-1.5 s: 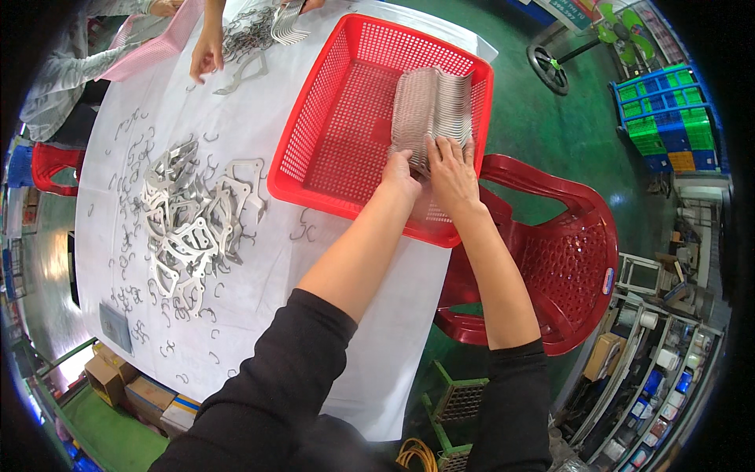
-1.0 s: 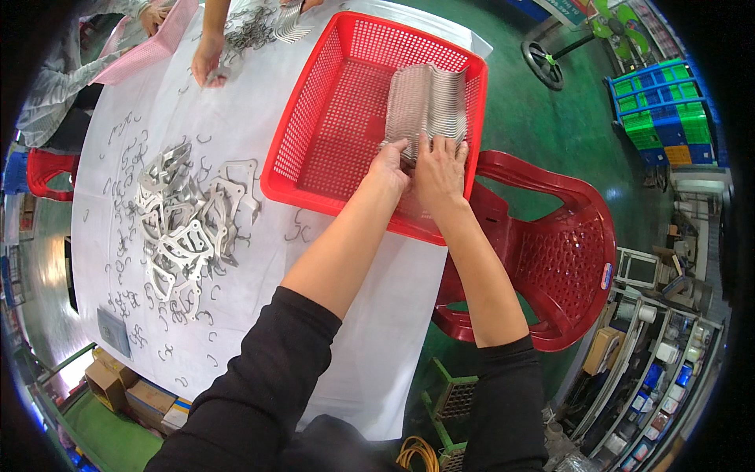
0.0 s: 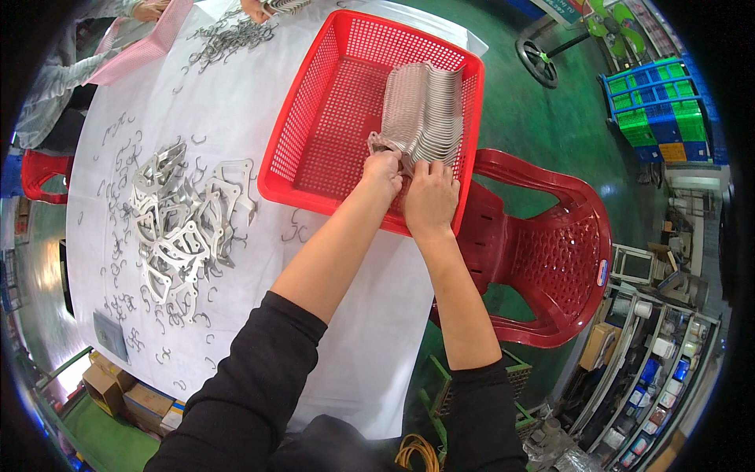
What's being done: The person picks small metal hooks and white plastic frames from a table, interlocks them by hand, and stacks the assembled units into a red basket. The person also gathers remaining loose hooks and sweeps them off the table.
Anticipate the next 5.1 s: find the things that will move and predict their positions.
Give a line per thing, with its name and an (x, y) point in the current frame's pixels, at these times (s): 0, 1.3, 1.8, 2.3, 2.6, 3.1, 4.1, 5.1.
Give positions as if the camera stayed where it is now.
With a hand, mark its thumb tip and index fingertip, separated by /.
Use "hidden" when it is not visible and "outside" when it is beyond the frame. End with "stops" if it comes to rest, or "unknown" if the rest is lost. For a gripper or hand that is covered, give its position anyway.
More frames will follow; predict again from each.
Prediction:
long row of nested metal frames: (421, 113) (421, 120) (406, 135) stops
small stack of metal frames: hidden hidden hidden hidden hidden hidden (125, 307) (156, 317)
left hand: (397, 151)/(397, 146) (394, 155)/(377, 147) (301, 327)/(307, 312) (201, 367)/(206, 358) (161, 324)/(166, 315) (146, 301)/(153, 289) (119, 298)/(130, 298) (152, 309)/(161, 302)
right hand: (417, 183)/(422, 169) (425, 174)/(423, 161) (373, 296)/(368, 278) (198, 251)/(202, 242) (204, 260)/(212, 248) (169, 279)/(173, 275) (166, 259)/(176, 253) (160, 317)/(164, 313)

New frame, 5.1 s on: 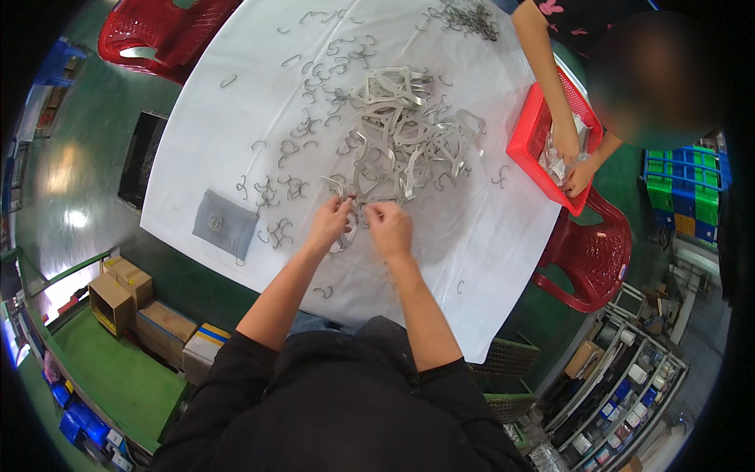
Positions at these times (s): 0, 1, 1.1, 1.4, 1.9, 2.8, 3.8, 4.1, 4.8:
small stack of metal frames: (342, 210) (336, 198) (331, 196) (302, 176) (339, 193) (340, 188) (335, 184) (374, 179) (341, 190)
silver triangular frame: hidden hidden hidden (377, 126) (354, 197) hidden hidden hidden hidden
silver triangular frame: hidden hidden hidden hidden hidden hidden (413, 175) (386, 176) hidden
left hand: (349, 199)/(353, 196) (346, 190)/(354, 187) (342, 189)/(349, 184) (311, 169)/(318, 164) (341, 178)/(358, 189) (350, 188)/(352, 182) (349, 182)/(351, 176) (389, 200)/(381, 180) (350, 190)/(351, 180)
right hand: (371, 208)/(371, 206) (387, 188)/(384, 178) (390, 180)/(387, 169) (393, 149)/(387, 143) (366, 168)/(357, 171) (366, 199)/(366, 190) (436, 161)/(437, 157) (396, 169)/(400, 166) (361, 184)/(364, 177)

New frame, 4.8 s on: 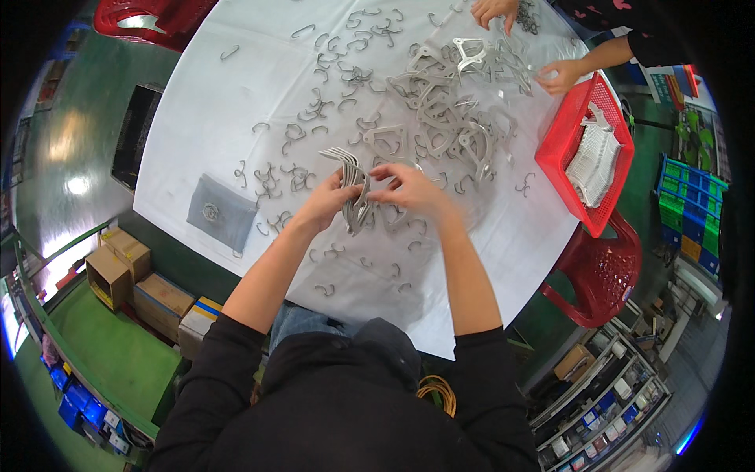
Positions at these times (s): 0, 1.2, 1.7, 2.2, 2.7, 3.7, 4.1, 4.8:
small stack of metal frames: (352, 186) (350, 178) (352, 190) (359, 183) (388, 185) (385, 176) (374, 175) (383, 188)
silver triangular frame: hidden hidden hidden hidden hidden (478, 146) (465, 148) (397, 210)
left hand: (362, 186)/(363, 174) (364, 177)/(369, 173) (366, 194)/(370, 185) (380, 200)/(374, 182) (404, 204)/(402, 191) (404, 190)/(397, 185) (387, 179)/(384, 176) (385, 160)/(401, 176)
right hand: (376, 183)/(379, 174) (381, 156)/(394, 159) (443, 160)/(443, 149) (415, 177)/(419, 174) (433, 153)/(439, 147) (410, 148)/(410, 151) (472, 169)/(470, 164) (416, 206)/(392, 194)

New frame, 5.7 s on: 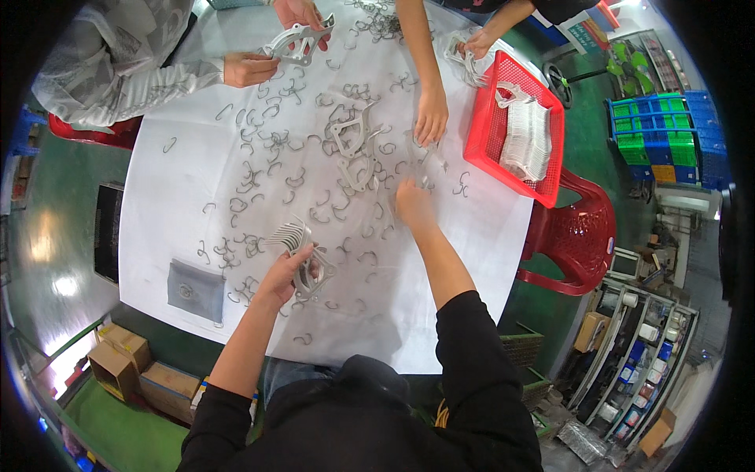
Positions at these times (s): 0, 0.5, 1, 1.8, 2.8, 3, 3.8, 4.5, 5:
small stack of metal frames: (301, 254) (310, 268) (346, 291) (364, 291) (468, 267) (470, 267) (524, 213) (532, 123) (509, 101)
silver triangular frame: (415, 175) (370, 237) (368, 310) hidden hidden hidden hidden hidden hidden
left hand: (310, 247)/(316, 249) (328, 267)/(325, 261) (369, 319)/(360, 296) (378, 306)/(374, 295) (486, 285)/(480, 268) (491, 282)/(480, 264) (510, 240)/(513, 221) (508, 127)/(519, 118) (502, 96)/(508, 88)
right hand: (402, 197)/(405, 190) (376, 269)/(383, 260) (385, 308)/(391, 293) (383, 291)/(382, 290) (501, 266)/(501, 271) (505, 259)/(501, 269) (530, 220)/(526, 210) (537, 131)/(533, 132) (542, 185)/(546, 178)

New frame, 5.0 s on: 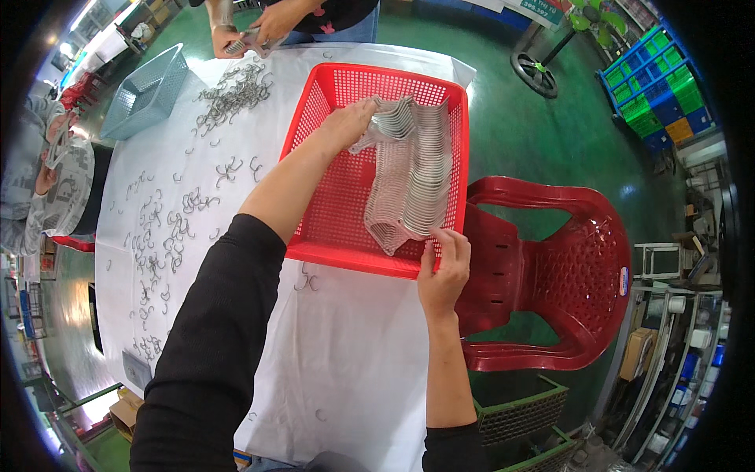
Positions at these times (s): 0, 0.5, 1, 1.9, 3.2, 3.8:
small stack of metal frames: (389, 120) (388, 120) (378, 128) (322, 156) stops
pile of small metal hooks: (165, 230) (165, 230) (165, 230) (173, 296) (135, 320) (162, 282)
left hand: (365, 121)/(374, 105) (356, 120)/(373, 98) (347, 135)/(369, 99) (196, 412)/(191, 399) (226, 371)/(235, 352) (143, 244)/(134, 237)
right hand: (435, 243)/(437, 229) (429, 249)/(426, 242) (431, 250)/(427, 244) (224, 278)/(231, 253) (194, 329)/(192, 312) (285, 196)/(306, 176)

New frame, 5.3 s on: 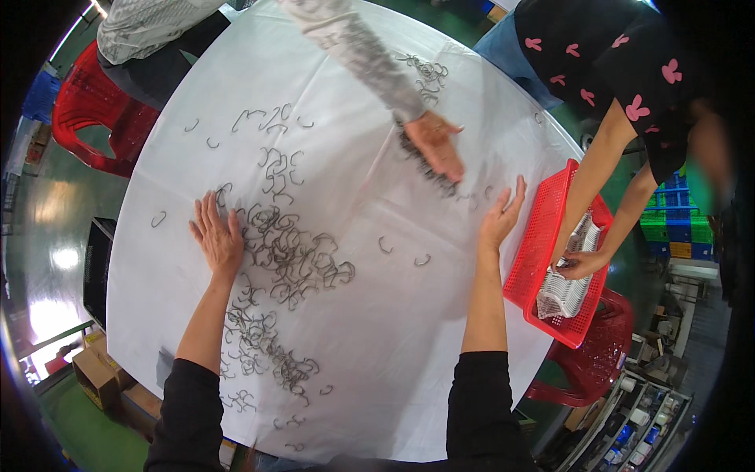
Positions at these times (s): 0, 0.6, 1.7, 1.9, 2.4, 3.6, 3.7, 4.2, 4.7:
pile of small metal hooks: (283, 260) (301, 232) (294, 279) (299, 283) (287, 288) (284, 290) (273, 318) (254, 351) (249, 371)
right hand: (503, 186)/(518, 175) (347, 213)/(356, 183) (289, 274)/(275, 257) (406, 220)/(416, 202) (409, 233)/(432, 220) (299, 242)/(307, 211) (272, 277)/(277, 244) (361, 287)/(375, 265) (320, 382)/(332, 365)

